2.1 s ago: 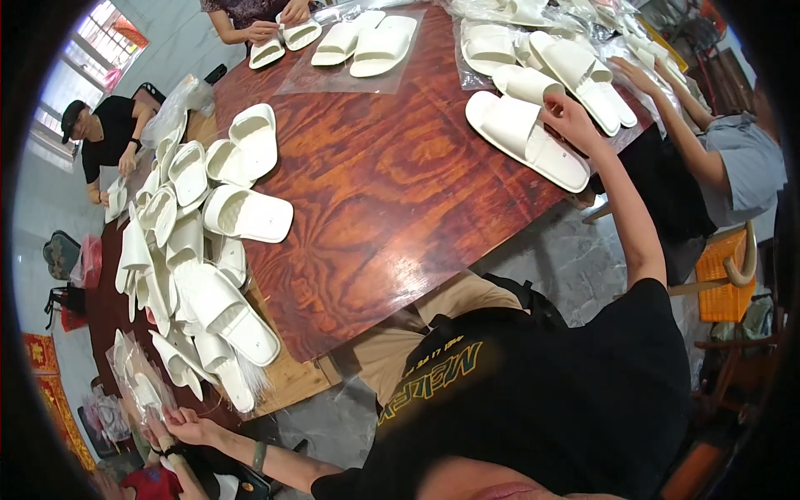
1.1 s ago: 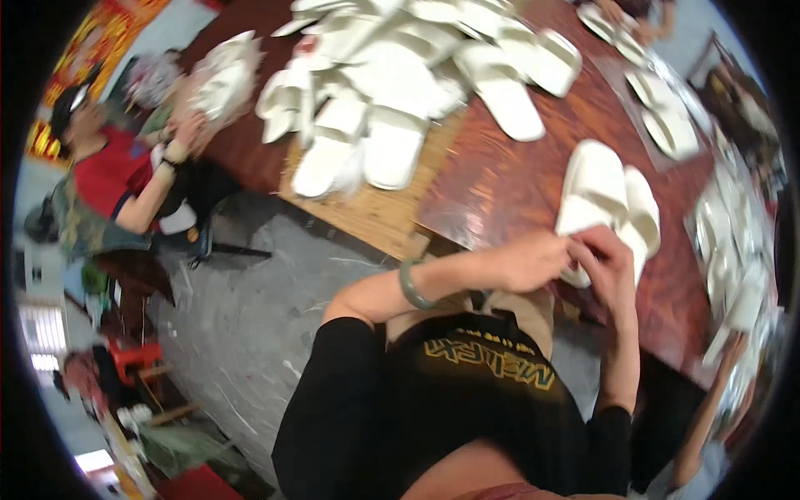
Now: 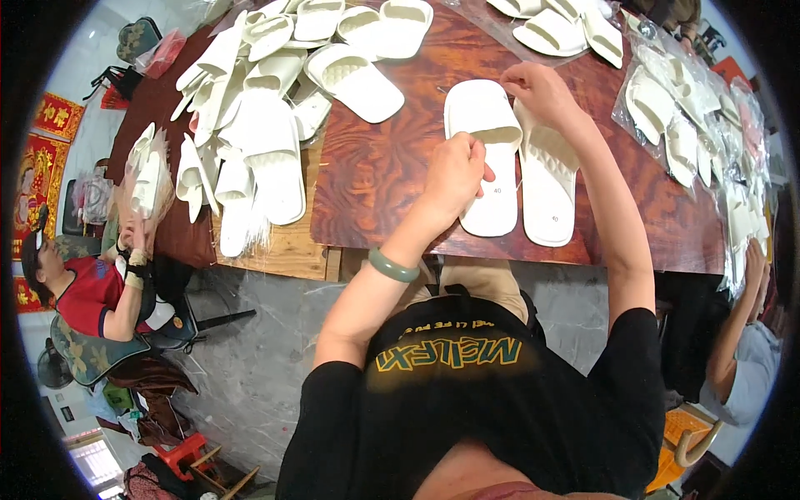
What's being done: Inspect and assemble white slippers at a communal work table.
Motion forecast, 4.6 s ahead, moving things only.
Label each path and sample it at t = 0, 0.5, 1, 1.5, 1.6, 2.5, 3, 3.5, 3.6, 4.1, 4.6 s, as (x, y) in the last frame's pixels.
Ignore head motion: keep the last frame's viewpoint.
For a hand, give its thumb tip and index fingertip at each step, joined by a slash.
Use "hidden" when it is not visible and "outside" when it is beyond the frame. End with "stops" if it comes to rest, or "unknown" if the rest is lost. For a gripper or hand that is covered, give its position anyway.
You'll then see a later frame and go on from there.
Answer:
white slipper, size 40, right foot: (548, 169) (548, 169) (548, 169) (548, 169) (548, 169) (548, 169) (548, 169) (559, 150) (558, 150) (523, 178) (525, 176)
thin clear plastic loop fastener: (492, 112) (458, 107) (468, 78) (468, 115) (468, 124) (505, 112) (543, 174) (541, 119) (542, 117) (512, 102) (523, 102)
left hand: (481, 145)/(484, 159) (487, 147)/(482, 158) (472, 87)/(476, 80) (481, 90)/(483, 88) (483, 92)/(484, 90) (482, 95)/(484, 93) (475, 75)/(481, 77) (535, 90)/(530, 93) (536, 93)/(530, 95) (517, 96)/(512, 100) (528, 96)/(521, 103)
right hand: (506, 81)/(509, 79) (440, 83)/(445, 77) (469, 74)/(468, 71) (468, 180)/(471, 169) (467, 191)/(467, 184) (566, 211)/(566, 209) (564, 206)/(570, 206) (561, 149)/(568, 148) (564, 138)/(568, 134) (538, 163)/(542, 157) (536, 157)/(542, 154)

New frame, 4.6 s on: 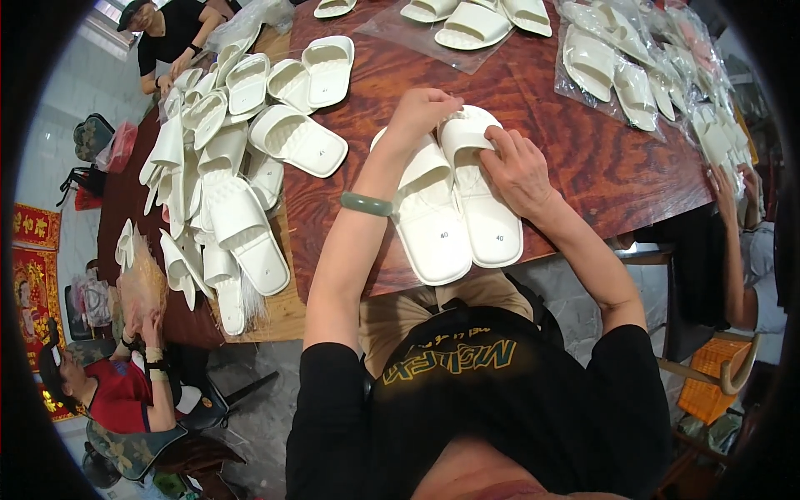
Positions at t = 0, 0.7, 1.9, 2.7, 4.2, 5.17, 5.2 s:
thin clear plastic loop fastener: (460, 110) (426, 71) (419, 101) (419, 89) (414, 91) (413, 102) (412, 102)
left hand: (463, 102)/(460, 110) (376, 75)/(391, 98) (404, 77)/(409, 82) (411, 109)/(415, 108) (390, 101)/(399, 98) (403, 103)/(411, 104) (403, 103)/(411, 105)
right hand: (488, 162)/(493, 156) (440, 85)/(430, 86) (421, 108)/(416, 100) (435, 88)/(430, 89) (442, 94)/(438, 82) (431, 107)/(423, 95) (431, 107)/(422, 95)

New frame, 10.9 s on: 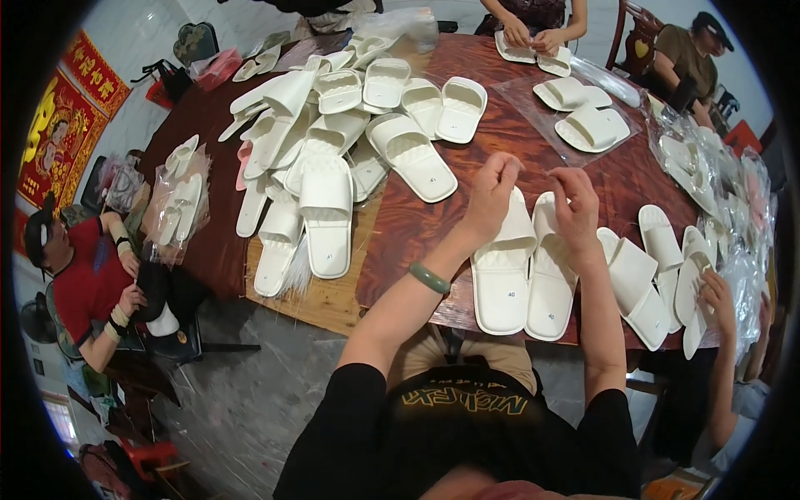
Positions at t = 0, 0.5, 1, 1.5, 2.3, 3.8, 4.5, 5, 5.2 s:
white slipper, size 40, left foot: (502, 262) (502, 262) (502, 262) (502, 262) (496, 251) (503, 248) (510, 252) (422, 251) (268, 221)
white slipper, size 40, right foot: (552, 269) (552, 269) (552, 269) (552, 269) (552, 269) (555, 263) (561, 269) (463, 262) (300, 247)
thin clear plastic loop fastener: (535, 170) (472, 191) (386, 223) (386, 223) hidden hidden hidden hidden hidden
left hand: (518, 164)/(520, 170) (339, 235)/(358, 230) (353, 295)/(368, 295) (350, 296)/(354, 293) (548, 272)/(514, 247) (533, 254)/(532, 248) (537, 251)/(526, 254) (383, 247)/(386, 243) (278, 204)/(278, 212)
right hand: (552, 185)/(550, 176) (575, 409)/(580, 407) (549, 415)/(555, 412) (535, 422)/(540, 420) (535, 406)/(542, 400) outside outside unknown

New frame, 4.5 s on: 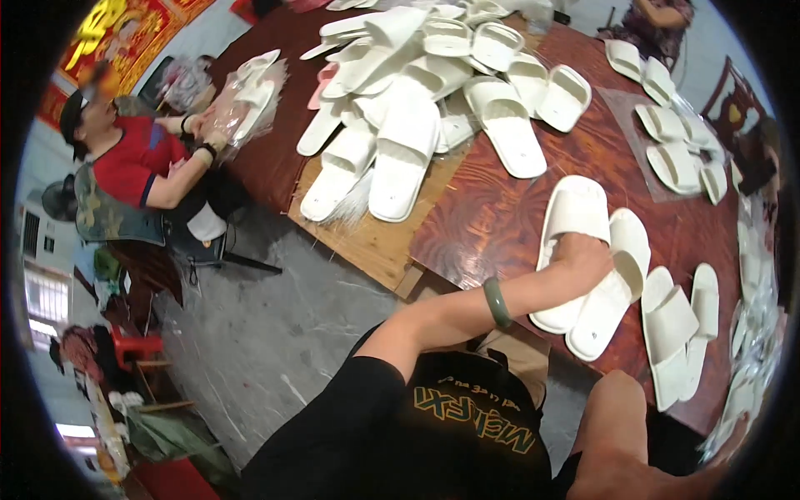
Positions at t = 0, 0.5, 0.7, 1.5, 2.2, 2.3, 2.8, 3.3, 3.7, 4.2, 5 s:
white slipper, size 40, left foot: (571, 250) (495, 201) (319, 124) (308, 115) stops
white slipper, size 40, right foot: (612, 287) (535, 230) (344, 161) (286, 135) stops
white slipper, size 41, left foot: (666, 335) (666, 335) (666, 335) (642, 320) (592, 243) (592, 243) (592, 243) (592, 243) (592, 243) (578, 242) (553, 234)
white slipper, size 41, right foot: (700, 325) (700, 325) (700, 325) (682, 314) (632, 293) stops
thin clear plastic loop fastener: hidden hidden hidden hidden hidden (565, 291) (583, 291) (568, 284) (595, 224) (581, 188) (656, 260)
left hand: (594, 261)/(582, 260) (458, 193)/(460, 192) (352, 119)/(348, 128) (263, 110)/(266, 109) (574, 222)/(571, 241) (599, 242)/(591, 254) (617, 230)/(604, 254) (547, 297)/(543, 310) (562, 253)/(559, 268) (587, 218)/(573, 224) (646, 261)/(639, 260)

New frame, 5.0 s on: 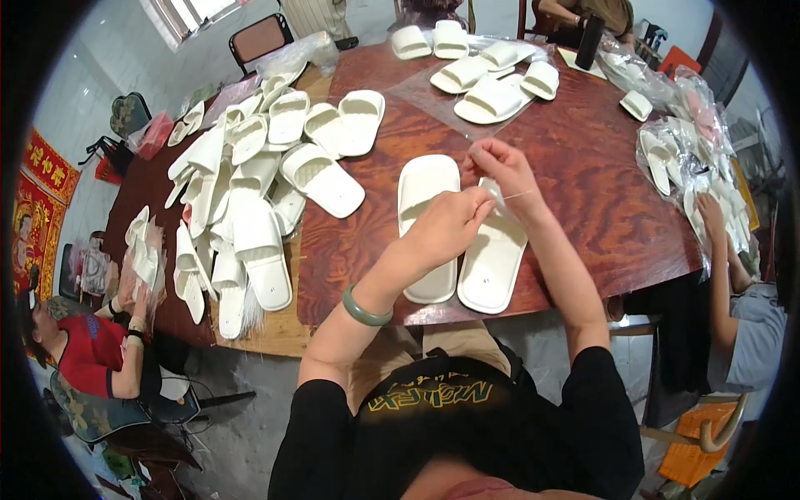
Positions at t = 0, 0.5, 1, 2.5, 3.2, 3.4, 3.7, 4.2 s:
thin clear plastic loop fastener: (502, 196) (489, 162) (500, 155) (454, 245) (459, 253) (459, 252) (468, 174) (435, 171)
left hand: (487, 206)/(485, 209) (489, 169)/(491, 183) (476, 157)/(480, 166) (478, 203)/(482, 207) (478, 207)/(482, 211) (474, 210)/(475, 212) (461, 158)/(462, 159) (421, 159)/(426, 158)
right hand: (476, 152)/(468, 155) (497, 153)/(486, 149) (510, 167)/(500, 162) (496, 241)/(502, 246) (489, 243)/(497, 246) (488, 240)/(495, 246) (491, 240)/(494, 243) (442, 167)/(434, 166)

